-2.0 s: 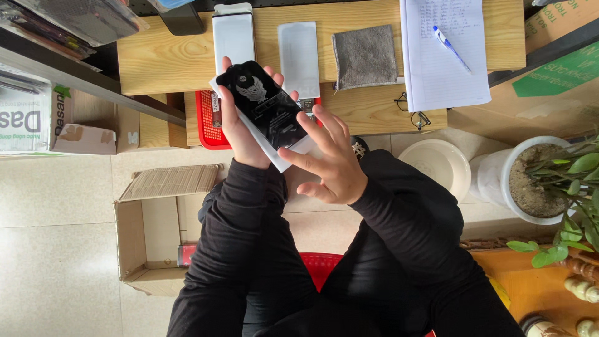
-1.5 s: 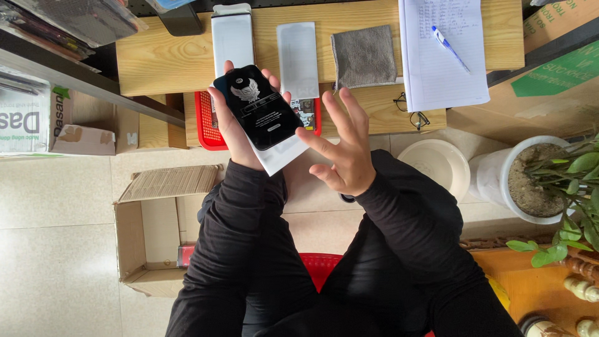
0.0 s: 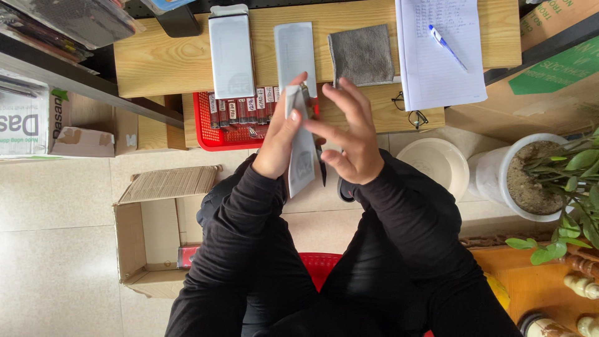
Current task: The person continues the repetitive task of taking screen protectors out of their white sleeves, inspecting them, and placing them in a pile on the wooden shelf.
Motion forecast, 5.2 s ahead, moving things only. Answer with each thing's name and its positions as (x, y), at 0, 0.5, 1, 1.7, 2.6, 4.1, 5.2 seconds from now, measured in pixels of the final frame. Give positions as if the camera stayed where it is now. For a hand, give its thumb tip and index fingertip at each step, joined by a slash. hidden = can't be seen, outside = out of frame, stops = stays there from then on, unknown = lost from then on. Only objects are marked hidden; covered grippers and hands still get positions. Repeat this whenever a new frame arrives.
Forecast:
black screen protector with eagle logo: (315, 140) (316, 147) (316, 154) (340, 128) (352, 127) (349, 126) (364, 117)
white paper sleeve: (299, 142) (309, 140) (309, 135) (305, 126) (299, 126) (299, 127) (311, 129)
left hand: (293, 111)/(301, 74) (334, 137)/(324, 88) (327, 143)/(318, 83) (325, 132)/(307, 83) (317, 121)/(305, 85) (330, 113)/(315, 85) (321, 130)/(332, 106)
right hand: (326, 162)/(303, 126) (341, 136)/(329, 96) (345, 126)/(332, 90) (366, 111)/(341, 83) (393, 94)/(341, 78) (385, 93)/(337, 82) (404, 97)/(367, 65)

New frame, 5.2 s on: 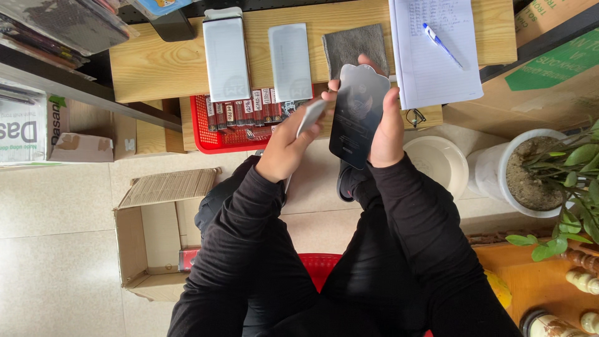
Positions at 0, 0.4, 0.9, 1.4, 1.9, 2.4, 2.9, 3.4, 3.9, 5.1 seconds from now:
black screen protector with eagle logo: (358, 116) (357, 119) (354, 119) (377, 98) (371, 93) (360, 94) (335, 100) hidden hidden hidden
white paper sleeve: (305, 129) (311, 129) (314, 135) (307, 139) (303, 126) (304, 127) (310, 126) (305, 145) (315, 138) (294, 114)
left hand: (315, 130)/(327, 105) (317, 134)/(328, 119) (311, 130)/(315, 118) (309, 121)/(309, 120) (301, 127)/(311, 118) (308, 126)/(313, 121) (320, 127)/(316, 132) (309, 116)/(309, 122) (324, 130)/(318, 122) (275, 98)/(282, 114)
right hand: (396, 95)/(359, 64) (389, 92)/(363, 57) (383, 91)/(359, 57) (431, 74)/(407, 45) (434, 74)/(408, 55) (413, 75)/(405, 62) (355, 98)/(358, 67) (312, 132)/(311, 100) (324, 122)/(324, 98) (286, 151)/(286, 166)

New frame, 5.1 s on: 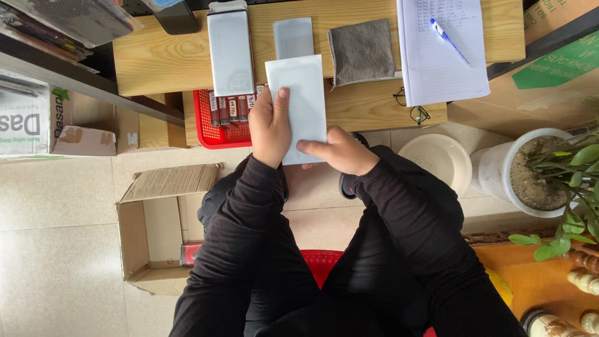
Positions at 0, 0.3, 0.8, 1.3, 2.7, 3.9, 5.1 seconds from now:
white paper sleeve: (299, 110) (322, 127) (327, 133) (329, 147) (228, 49) stops
white paper sleeve: (293, 45) (293, 45) (293, 45) (293, 45) (293, 45) (288, 59) (276, 172)
left hand: (279, 93)/(286, 109) (312, 110)/(307, 121) (326, 117)/(315, 126) (338, 137)/(324, 140) (253, 58)/(219, 49) (293, 86)/(293, 103) (249, 117)/(319, 107)
right hand: (290, 147)/(289, 162) (319, 110)/(328, 135) (363, 84)/(354, 114) (339, 97)/(363, 127) (308, 135)/(314, 137) (307, 147)/(314, 144) (305, 160)/(303, 172)

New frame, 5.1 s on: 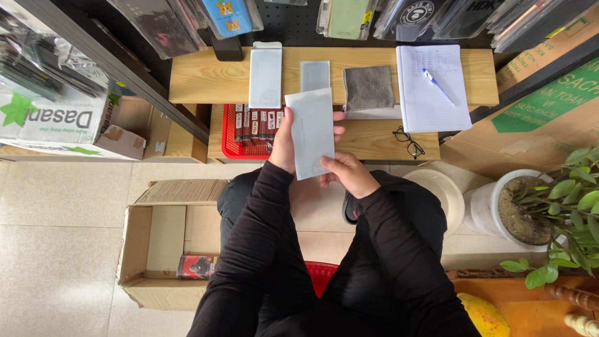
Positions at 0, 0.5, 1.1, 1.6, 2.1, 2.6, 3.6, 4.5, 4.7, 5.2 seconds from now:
white paper sleeve: (311, 133) (317, 134) (321, 142) (339, 158) (347, 166) (350, 173) (316, 147) (290, 125) (294, 127) (317, 142)
black screen protector with eagle logo: hidden (319, 93) (330, 98) (355, 123) (367, 118) (390, 116) (320, 144) (291, 124) (296, 126) (320, 144)
left hand: (285, 111)/(337, 112) (297, 116)/(343, 132) (305, 118)/(347, 138) (335, 134)/(366, 163) (338, 143)/(373, 165) (343, 153)/(378, 170) (301, 123)/(338, 125) (266, 104)/(305, 99) (268, 103)/(312, 102) (305, 121)/(328, 118)
right hand: (320, 161)/(317, 172) (318, 164)/(317, 170) (366, 106)/(351, 104) (356, 116)/(356, 124) (396, 90)/(358, 87) (443, 84)/(408, 73) (342, 135)/(335, 103) (299, 198)/(280, 169) (301, 199)/(281, 171) (339, 146)/(323, 114)

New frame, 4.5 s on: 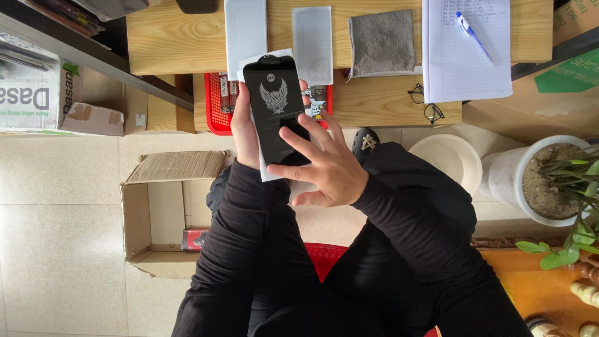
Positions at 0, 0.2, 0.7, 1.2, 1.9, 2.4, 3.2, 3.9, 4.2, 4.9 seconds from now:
white paper sleeve: (276, 117) (282, 119) (313, 140) (307, 101) (282, 109) (335, 134) (302, 121) (305, 104) (323, 119) (304, 106)
black screen protector with eagle logo: (279, 112) (285, 114) (316, 139) (311, 103) (288, 109) (337, 139) (307, 127) (308, 98) (329, 117) (308, 98)
left hand: (242, 88)/(296, 76) (246, 85)/(306, 80) (296, 110)/(327, 103) (271, 71)/(343, 73) (246, 87)/(313, 81) (307, 114)/(353, 117) (270, 100)/(337, 114) (275, 70)/(327, 66) (305, 83)/(346, 79) (276, 68)/(333, 80)
right hand: (292, 211)/(267, 175) (293, 212)/(268, 178) (341, 147)/(320, 102) (377, 120)/(366, 71) (292, 196)/(276, 165) (343, 174)/(324, 133) (377, 145)/(369, 94) (308, 191)/(284, 153) (334, 162)/(311, 117) (312, 196)/(290, 154)

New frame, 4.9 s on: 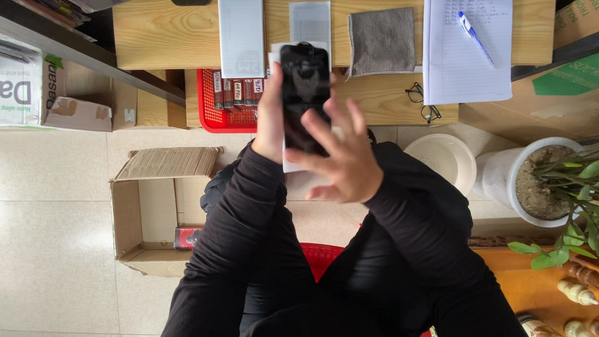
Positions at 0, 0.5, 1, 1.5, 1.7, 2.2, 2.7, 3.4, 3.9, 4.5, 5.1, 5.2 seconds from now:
white paper sleeve: (302, 109) (300, 110) (329, 130) (330, 135) (332, 135) (319, 124) (303, 107) (258, 92) (275, 101) (266, 96) (278, 102) (278, 105)
black screen protector with eagle logo: (306, 101) (304, 102) (333, 129) (338, 134) (341, 134) (328, 121) (311, 103) (257, 78) (278, 85) (266, 83) (288, 93) (292, 95)
left hand: (273, 69)/(333, 82) (270, 71)/(325, 78) (315, 91)/(354, 83) (333, 107)/(360, 98) (335, 108)/(363, 98) (304, 95)/(337, 86) (277, 78)/(305, 71) (211, 57)/(253, 31) (232, 63)/(252, 40) (220, 60)/(245, 37) (251, 65)/(268, 36) (264, 64)/(279, 40)
right hand: (309, 203)/(287, 159) (308, 197)/(279, 162) (340, 160)/(317, 112) (363, 130)/(372, 69) (347, 140)/(349, 84) (362, 122)/(366, 66) (346, 142)/(338, 77) (326, 181)/(302, 132) (313, 189)/(289, 145) (333, 172)/(313, 125) (317, 195)/(289, 155) (317, 199)/(291, 160)

